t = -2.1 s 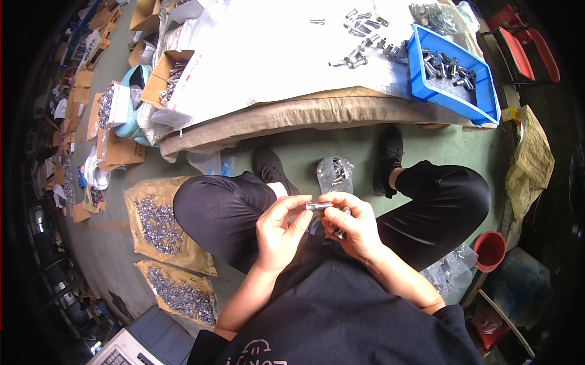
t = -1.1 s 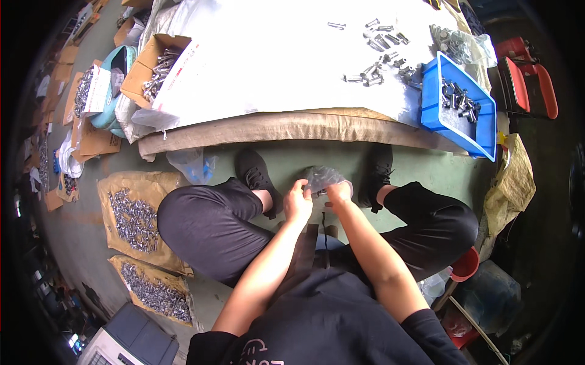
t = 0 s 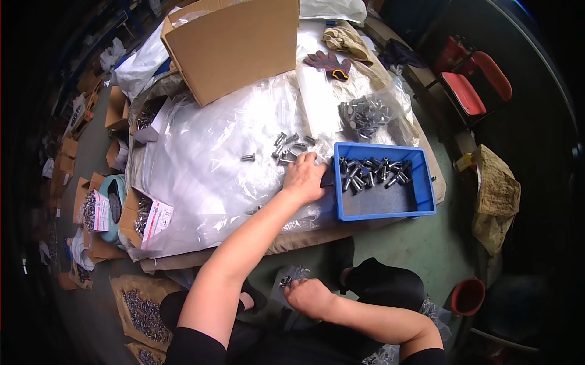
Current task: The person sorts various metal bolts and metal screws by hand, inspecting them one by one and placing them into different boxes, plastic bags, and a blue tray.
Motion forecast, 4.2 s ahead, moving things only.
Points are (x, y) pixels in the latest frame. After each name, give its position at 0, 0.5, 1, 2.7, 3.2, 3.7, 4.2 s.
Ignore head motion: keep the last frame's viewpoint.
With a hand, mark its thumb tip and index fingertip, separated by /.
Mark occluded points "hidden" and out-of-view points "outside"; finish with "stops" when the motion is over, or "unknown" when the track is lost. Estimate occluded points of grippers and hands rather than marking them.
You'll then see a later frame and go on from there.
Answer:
handful of shiny metal bolts: hidden hidden (304, 140) (275, 158) (251, 207) (248, 321) (252, 335)
left hand: (323, 188)/(323, 168) (314, 180)/(317, 174) (315, 148)/(309, 135) (285, 163)/(283, 157) (237, 191)/(248, 188) (235, 301)/(259, 304) (244, 322)/(263, 319)
right hand: (296, 297)/(294, 292) (295, 301)/(292, 295) (294, 299)/(293, 293) (290, 297)/(289, 293) (294, 292)/(294, 287) (276, 295)/(270, 287) (278, 321)/(268, 311)

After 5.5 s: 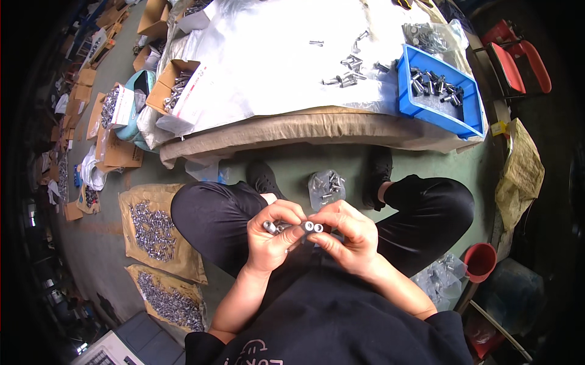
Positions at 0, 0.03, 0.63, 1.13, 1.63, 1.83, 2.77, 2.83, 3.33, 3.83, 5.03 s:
handful of shiny metal bolts: (279, 227) (279, 228) (288, 234) (287, 233) (292, 235) (297, 235) (300, 236) (299, 236) (294, 235) (293, 237) (302, 237)
left hand: (303, 228)/(298, 220) (303, 229)/(298, 221) (291, 226)/(298, 204) (283, 217)/(291, 208) (279, 215)/(302, 219) (283, 213)/(301, 227) (282, 213)/(299, 232) (283, 215)/(298, 233) (285, 214)/(307, 216) (305, 238)/(300, 201) (288, 226)/(307, 212)
right hand: (312, 236)/(314, 218) (311, 238)/(313, 219) (311, 239)/(314, 227) (310, 240)/(312, 228) (306, 238)/(314, 228) (305, 238)/(314, 228) (295, 240)/(303, 222) (296, 240)/(302, 222) (348, 204)/(334, 211) (304, 244)/(306, 233) (309, 231)/(310, 214)

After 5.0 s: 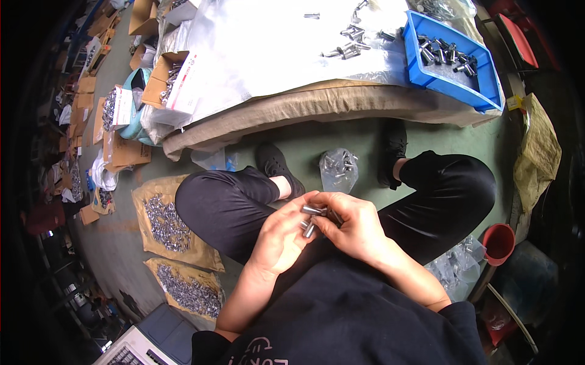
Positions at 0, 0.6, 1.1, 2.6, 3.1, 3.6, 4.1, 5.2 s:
handful of shiny metal bolts: (309, 224) (305, 220) (301, 211) (309, 219) (335, 201) (313, 219) (316, 215) (286, 233)
left hand: (294, 213)/(314, 196) (309, 236)/(314, 201) (299, 220)/(300, 190) (301, 204)/(303, 217) (316, 187)/(337, 185) (316, 184)/(322, 190) (306, 187)/(321, 195) (293, 215)/(294, 192)
right hand: (317, 217)/(317, 199) (323, 221)/(323, 209) (326, 222)/(334, 217) (318, 223)/(323, 211) (334, 204)/(337, 197) (307, 224)/(306, 213) (337, 182)/(333, 179) (319, 208)/(311, 194)

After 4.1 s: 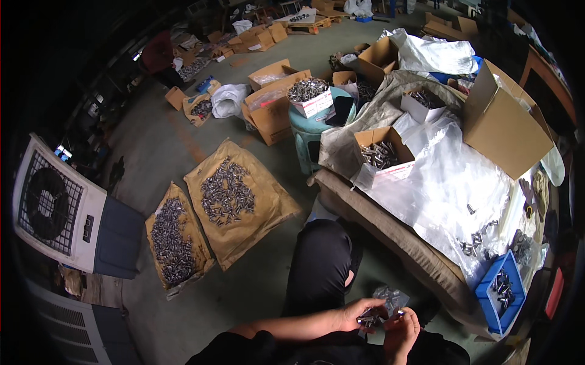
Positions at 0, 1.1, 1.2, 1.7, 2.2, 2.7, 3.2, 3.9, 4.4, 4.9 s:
left hand: (384, 300)/(385, 312) (383, 312)/(391, 301) (383, 312)/(391, 300) (382, 313)/(392, 300) (382, 313)/(392, 303) (383, 309)/(393, 301) (377, 296)/(384, 295) (380, 306)/(385, 304) (381, 316)/(390, 306) (383, 316)/(389, 308)
right hand: (406, 314)/(404, 310) (395, 320)/(399, 310) (395, 320)/(399, 310) (390, 320)/(395, 312) (393, 318)/(390, 314) (397, 321)/(401, 313) (363, 321)/(378, 317) (385, 320)/(393, 318) (387, 321)/(392, 313) (396, 321)/(397, 313)

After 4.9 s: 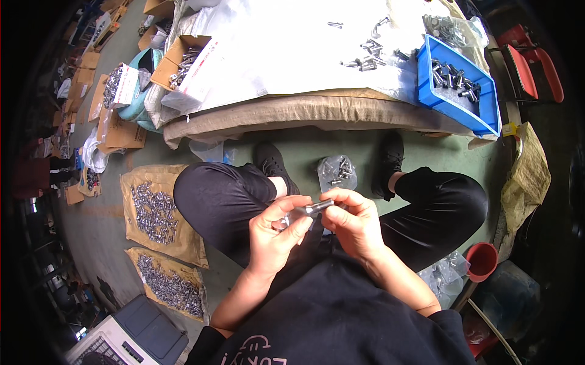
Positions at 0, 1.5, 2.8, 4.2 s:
handful of shiny metal bolts: (285, 222) (284, 218) (288, 224) (299, 220)
left hand: (306, 217)/(309, 201) (302, 215)/(300, 195) (280, 196)/(295, 190) (295, 211)/(305, 197)
right hand: (330, 209)/(325, 198) (322, 218)/(322, 201) (316, 227)/(321, 222) (404, 141)/(398, 134)

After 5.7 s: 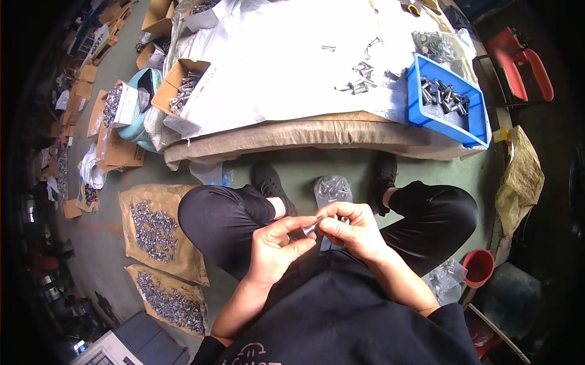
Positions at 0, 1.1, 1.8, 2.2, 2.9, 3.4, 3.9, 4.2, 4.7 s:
handful of shiny metal bolts: (301, 234) (294, 239) (322, 238) (336, 234) (337, 230) (337, 231) (336, 240) (321, 256) (336, 237)
left hand: (314, 242)/(312, 215) (304, 240)/(299, 210) (295, 225)/(292, 203) (297, 232)/(303, 216) (305, 239)/(310, 224) (305, 235)/(305, 220) (298, 234)/(299, 208) (279, 230)/(288, 201) (294, 228)/(297, 218)
right hand: (322, 222)/(317, 219) (329, 239)/(325, 226) (307, 240)/(312, 231) (320, 236)/(320, 224) (322, 232)/(319, 221) (326, 227)/(320, 219) (338, 221)/(333, 226) (308, 239)/(301, 240) (315, 237)/(314, 229)

